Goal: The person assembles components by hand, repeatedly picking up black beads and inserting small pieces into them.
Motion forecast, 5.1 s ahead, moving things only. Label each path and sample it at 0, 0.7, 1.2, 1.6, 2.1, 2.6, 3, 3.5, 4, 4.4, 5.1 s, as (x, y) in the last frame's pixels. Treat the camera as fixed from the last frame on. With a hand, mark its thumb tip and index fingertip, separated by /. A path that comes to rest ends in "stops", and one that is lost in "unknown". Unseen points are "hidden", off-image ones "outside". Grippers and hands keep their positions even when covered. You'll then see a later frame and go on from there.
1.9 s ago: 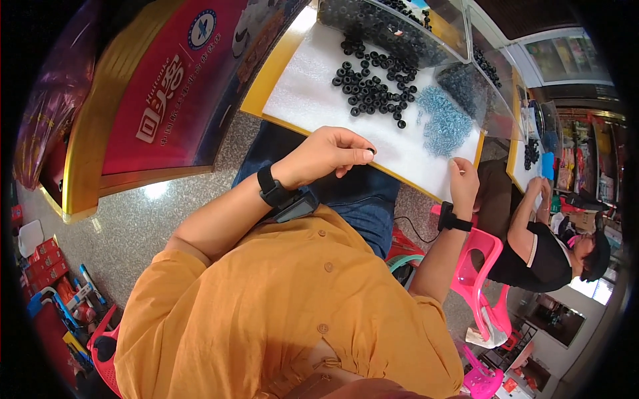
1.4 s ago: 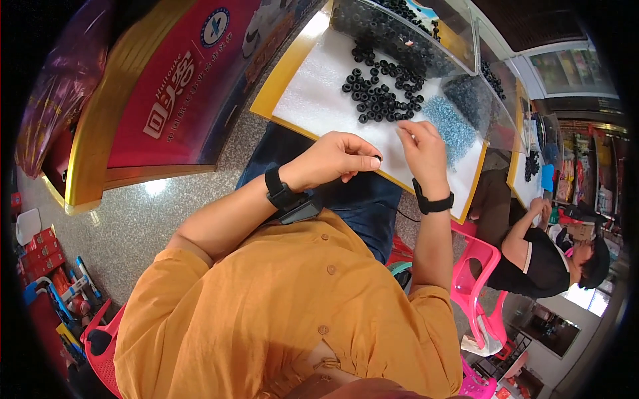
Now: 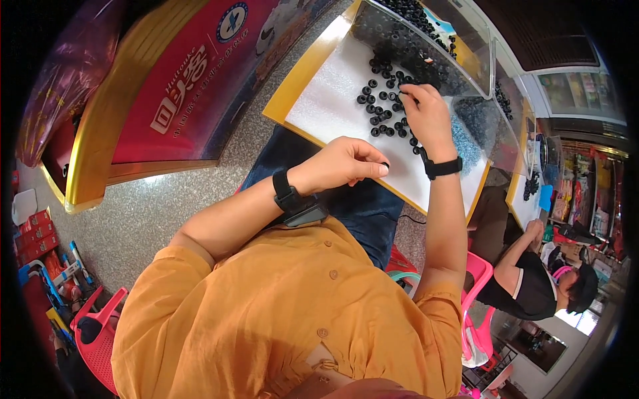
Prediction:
black bead: (385, 165) (384, 162) (382, 163) (382, 155) (393, 190) (390, 193) (388, 199) (390, 210) (391, 194) hidden hidden
black bead: hidden hidden hidden hidden (401, 192) (397, 194) (393, 201) (393, 212) (393, 195) hidden hidden
left hand: (385, 170)/(386, 168) (383, 168)/(383, 165) (383, 167)/(381, 165) (382, 164)/(385, 153) (390, 202)/(396, 186) (389, 202)/(394, 186) (386, 206)/(401, 194) (384, 217)/(405, 204) (387, 204)/(404, 187) (389, 194)/(404, 171) (388, 198)/(375, 192)
right hand: (408, 95)/(404, 87) (423, 87)/(416, 77) (397, 85)/(396, 83) (410, 128)/(406, 124) (404, 194)/(404, 186) (395, 197)/(400, 190) (400, 199)/(388, 189) (401, 212)/(382, 197) (396, 194)/(383, 181) (528, 121)/(546, 121) (435, 123)/(431, 114)

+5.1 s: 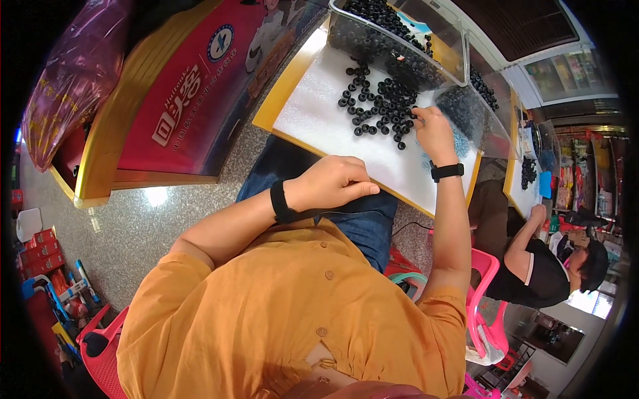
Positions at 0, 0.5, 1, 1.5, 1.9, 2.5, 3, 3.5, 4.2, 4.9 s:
black bead: (413, 116) (408, 152) (396, 169) (383, 187) (376, 184) (374, 186) (375, 185) (375, 187) (374, 188) hidden
left hand: (376, 192)/(363, 188) (374, 159)/(380, 162) (378, 174)/(376, 182) (379, 183)/(382, 187) (376, 194)/(382, 183) (374, 196)/(378, 183) (375, 197)/(377, 185) (375, 198)/(376, 187) (374, 197)/(375, 187) (377, 177)/(378, 174)
right hand: (419, 120)/(415, 112) (400, 160)/(408, 146) (372, 189)/(381, 173) (376, 193)/(383, 176) (429, 177)/(430, 174) (430, 177)/(431, 176) (426, 172)/(425, 167) (436, 171)/(429, 169) (428, 171)/(427, 165) (379, 178)/(373, 169)

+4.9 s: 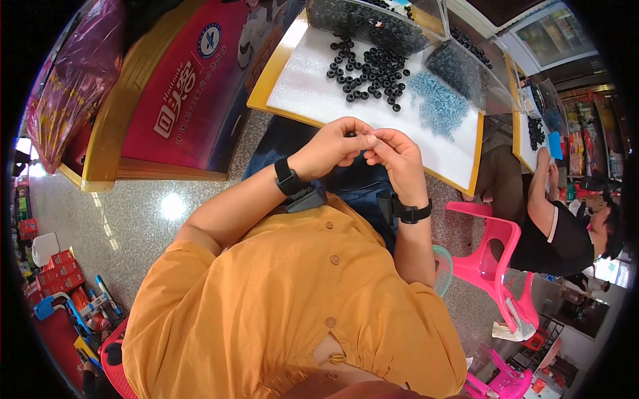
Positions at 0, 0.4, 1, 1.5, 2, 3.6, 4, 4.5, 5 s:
left hand: (374, 137)/(376, 137) (370, 132)/(363, 141) (369, 126)/(361, 141) (371, 132)/(368, 137) (369, 132)/(371, 134) (368, 137)/(367, 133) (368, 132)/(363, 133) (368, 128)/(364, 145) (368, 126)/(360, 139)

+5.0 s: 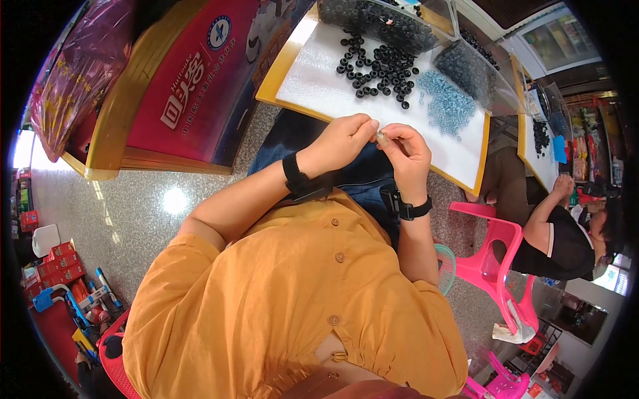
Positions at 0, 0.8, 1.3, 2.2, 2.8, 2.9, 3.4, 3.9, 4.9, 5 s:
black bead: hidden hidden hidden (353, 132) (360, 131) (372, 127) (380, 129) (377, 135) (372, 128) (369, 125)
left hand: (377, 122)/(368, 135) (375, 132)/(367, 134) (363, 112)/(355, 134) (359, 104)/(379, 125) (358, 101)/(380, 118) (363, 105)/(379, 115) (378, 132)/(382, 125) (376, 143)/(378, 128) (374, 134)/(376, 126) (372, 131)/(375, 125)
right hand: (381, 138)/(385, 133) (386, 127)/(378, 149) (411, 125)/(401, 134) (397, 125)/(399, 120) (365, 136)/(368, 127) (374, 134)/(377, 125) (386, 136)/(388, 128) (383, 134)/(378, 130) (424, 133)/(424, 131) (415, 134)/(416, 130)

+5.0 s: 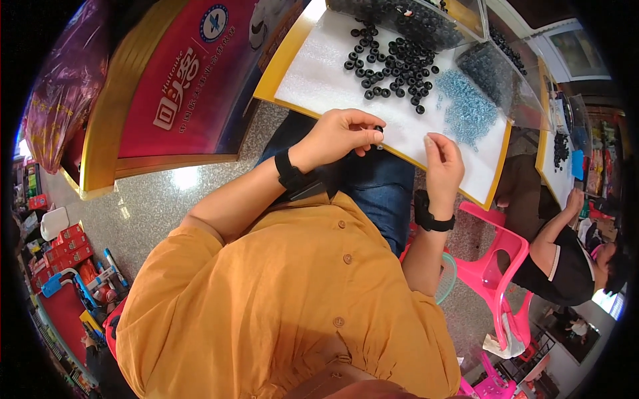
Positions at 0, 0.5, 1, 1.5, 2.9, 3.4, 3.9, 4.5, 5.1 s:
black bead: (378, 130) (375, 106) (379, 114) (378, 116) (380, 126) (378, 122) (370, 113) (349, 93) (353, 93)
left hand: (381, 137)/(385, 129) (375, 111)/(381, 104) (380, 121)/(386, 111) (376, 120)/(383, 115) (379, 133)/(385, 124) (377, 130)/(383, 120) (371, 121)/(375, 112) (351, 100)/(351, 88) (354, 102)/(356, 87)
right hand: (429, 140)/(430, 135) (354, 168)/(350, 165) (350, 175)/(350, 175) (397, 134)/(396, 128) (411, 66)/(407, 56) (421, 67)/(420, 62) (420, 70)/(419, 62) outside (418, 8)/(420, 0)

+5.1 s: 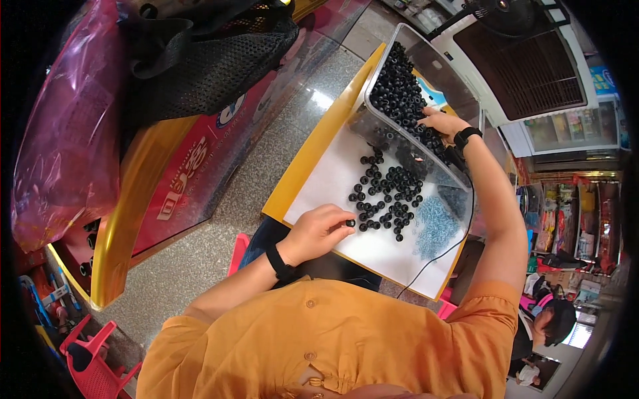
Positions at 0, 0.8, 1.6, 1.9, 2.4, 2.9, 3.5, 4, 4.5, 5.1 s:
black bead: (350, 222) (348, 221) (353, 230) (354, 234) (353, 233) (356, 234) (359, 235) (379, 269) (383, 278) (377, 285)
handful of black beads: (427, 124) (469, 163) (393, 178) stops
black bead: hidden hidden hidden hidden hidden hidden hidden (389, 270) (389, 277) (381, 287)
right hand: (418, 123)/(420, 107) (459, 159)/(468, 145) (385, 189)/(389, 177) (387, 186)/(390, 169) (413, 186)/(412, 181) (385, 181)/(386, 176) (400, 218)/(399, 210) (389, 273)/(390, 264) (388, 282)/(393, 275) (384, 283)/(373, 278)

